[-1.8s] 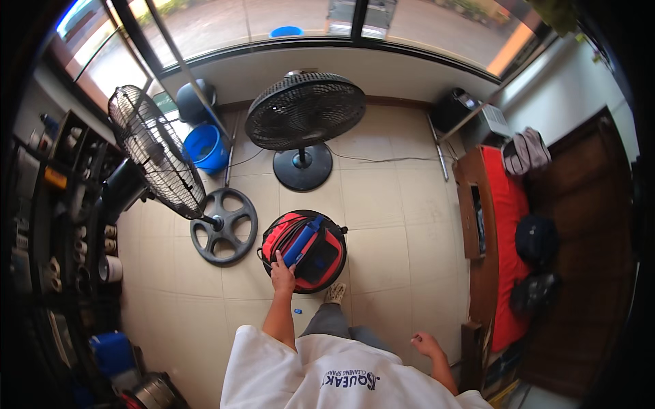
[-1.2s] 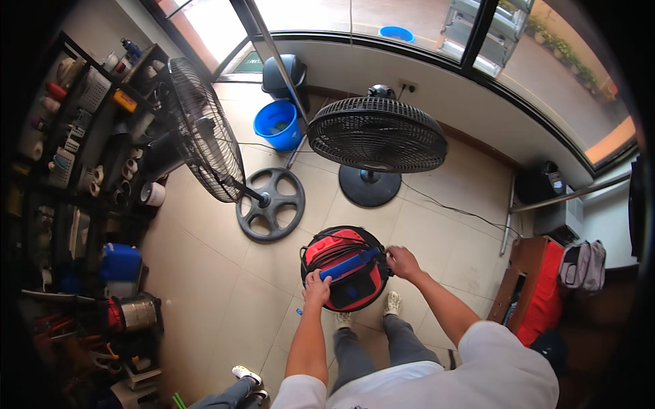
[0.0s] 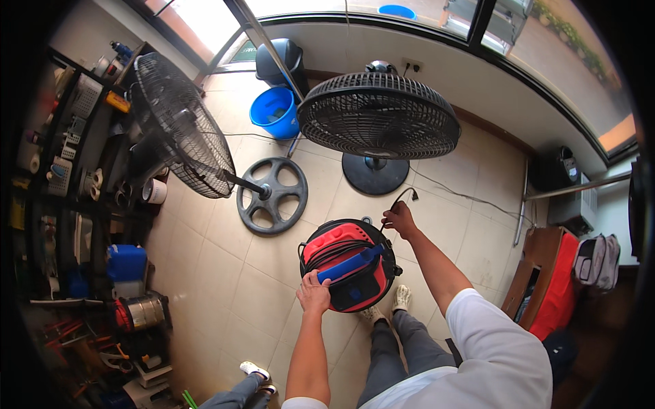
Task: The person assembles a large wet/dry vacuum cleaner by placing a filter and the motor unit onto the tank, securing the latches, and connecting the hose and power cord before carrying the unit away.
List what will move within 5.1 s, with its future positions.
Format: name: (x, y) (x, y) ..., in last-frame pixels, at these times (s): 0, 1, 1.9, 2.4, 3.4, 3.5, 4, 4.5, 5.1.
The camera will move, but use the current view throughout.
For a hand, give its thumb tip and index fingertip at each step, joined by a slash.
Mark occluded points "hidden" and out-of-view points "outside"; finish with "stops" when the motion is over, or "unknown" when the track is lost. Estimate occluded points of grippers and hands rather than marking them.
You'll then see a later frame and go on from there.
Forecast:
red and black vacuum motor unit with blue handle: (348, 265) (348, 265) (348, 265) (354, 249) (289, 262) (296, 268) (291, 287) (315, 296) (342, 288)
black vacuum power cord: (399, 200) (428, 274) (353, 248) stops
left hand: (328, 280)/(316, 272) (315, 292)/(309, 287) (330, 304)/(333, 305) (325, 290)/(337, 286) (338, 292)/(330, 287) (339, 291)/(332, 288) (336, 294)/(340, 292) (336, 297)/(340, 295) (348, 284)/(342, 286)
right hand: (387, 213)/(392, 210) (432, 253)/(435, 241) (414, 221)/(412, 226) (395, 213)/(393, 222) (351, 274)/(359, 258) (349, 275)/(366, 261) (357, 277)/(376, 264) (400, 298)/(413, 274) (424, 293)/(434, 271)

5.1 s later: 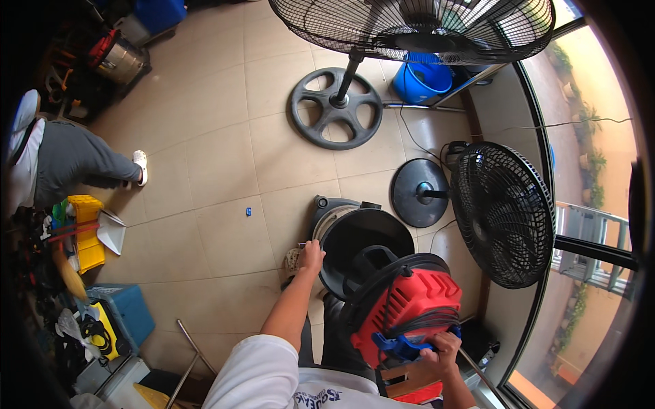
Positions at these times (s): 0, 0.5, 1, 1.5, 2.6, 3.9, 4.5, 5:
red and black vacuum motor unit with blue handle: (406, 311) (409, 303) (421, 325) (428, 365) (409, 380) (396, 373) (398, 373) (407, 375)
grey cloth filter: (358, 243) (362, 248) (369, 266) (396, 301) (391, 305) (365, 288) stops
black ribbed vacuum hose: hidden hidden hidden hidden hidden (323, 256) (355, 262) (382, 286)
left hand: (323, 252)/(316, 248) (339, 274)/(337, 263) (377, 326)/(384, 310) (397, 359)/(409, 347) (392, 315)/(395, 313) (356, 277)/(347, 261) (364, 293)/(358, 278) (382, 357)/(395, 323)
right hand: (419, 352)/(428, 340) (438, 327)/(444, 337) (457, 347)/(456, 351) (456, 393)/(449, 397) (419, 400)/(410, 408) (411, 399)/(403, 399) (414, 396)/(405, 398) (421, 396)/(411, 404)

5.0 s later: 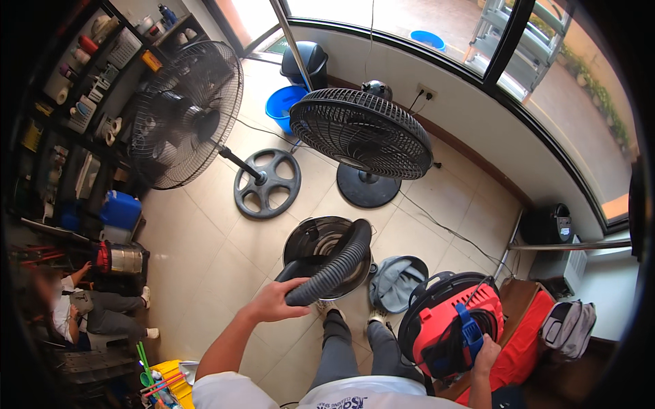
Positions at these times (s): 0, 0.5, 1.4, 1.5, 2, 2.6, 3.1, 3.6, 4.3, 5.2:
red and black vacuum motor unit with blue handle: (452, 325) (446, 312) (454, 331) (453, 334) (454, 331) (449, 334) (450, 327) stops
grey cloth filter: (397, 283) (397, 283) (397, 283) (397, 283) (397, 283) (398, 285) (401, 286) (412, 291) (337, 258) (330, 261)
black ribbed vacuum hose: (336, 266) (165, 231) (275, 336) (289, 336) (307, 337) (310, 330) stops
right hand: (488, 334)/(482, 350) (485, 331)/(475, 343) (490, 339)/(481, 347) (485, 336)/(477, 343) (473, 327)/(468, 331) (472, 324)/(465, 331) (462, 324)/(464, 321) (444, 321)/(444, 329) (395, 253)/(393, 252) (372, 259)/(377, 255)

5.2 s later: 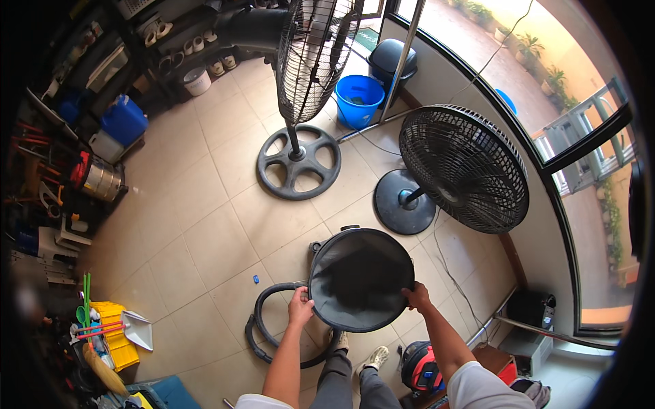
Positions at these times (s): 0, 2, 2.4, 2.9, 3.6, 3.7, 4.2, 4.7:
red and black vacuum motor unit with blue handle: (423, 368) (427, 367) (416, 367) (419, 360) (441, 336) (437, 326) (407, 289) (385, 270)
grey cloth filter: (361, 279) (349, 266) stops
black vacuum power cord: (447, 365) (447, 365) (447, 365) (447, 365) (385, 356) (389, 357) (427, 353) (424, 335)
left hand: (313, 302)/(308, 290) (338, 251)/(349, 226) (359, 327)/(358, 309) (386, 387)/(383, 369) (401, 389)/(397, 387) (403, 393)/(399, 391) (423, 392)/(423, 391) (423, 377)/(426, 376)
right hand: (403, 291)/(406, 288) (440, 359)/(443, 359) (434, 382)/(443, 379) (434, 372)/(438, 368) (471, 372)/(474, 368) (470, 363)/(472, 357) (436, 311)/(436, 293) (405, 291)/(405, 274)

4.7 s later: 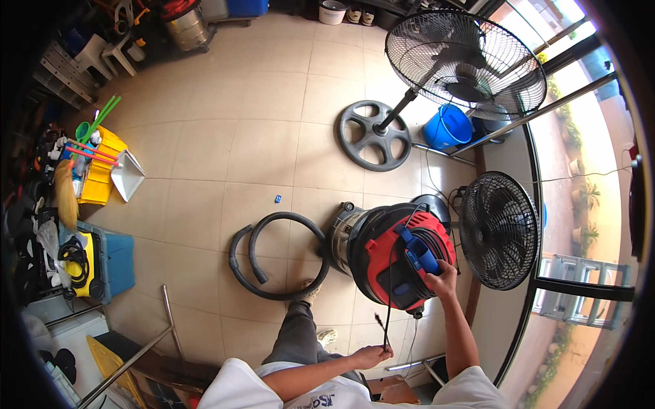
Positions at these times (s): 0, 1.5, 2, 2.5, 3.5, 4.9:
red and black vacuum motor unit with blue handle: (403, 258) (390, 251) (391, 251) (390, 250) (381, 247) (385, 234)
black vacuum power cord: (386, 329) (366, 315) (367, 321) (367, 317) (403, 237) (403, 237)
left hand: (391, 354)/(390, 356) (370, 334)/(368, 335) (370, 340)/(369, 340) (367, 341)/(369, 336) (331, 231)/(329, 228) (337, 212)/(337, 210)
right hand: (428, 276)/(432, 265) (412, 260)/(413, 252) (414, 259)/(414, 250) (410, 258)/(413, 248) (421, 272)/(421, 269) (422, 229)/(418, 225)

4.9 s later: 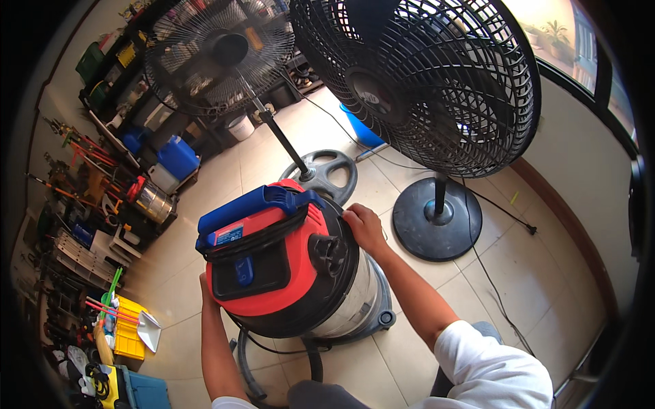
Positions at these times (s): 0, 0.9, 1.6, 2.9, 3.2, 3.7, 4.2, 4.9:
left hand: (220, 268)/(225, 267) (216, 280)/(214, 274) (217, 293)/(223, 290) (220, 285)/(222, 278) (217, 283)/(217, 273) (218, 283)/(215, 271) (219, 280)/(218, 272) (233, 283)/(229, 270)
right hand: (346, 213)/(346, 216) (355, 226)/(353, 215) (379, 221)/(377, 218) (358, 222)/(355, 220) (359, 223)/(355, 221) (359, 222)/(355, 220) (356, 220)/(351, 207) (371, 224)/(370, 203)

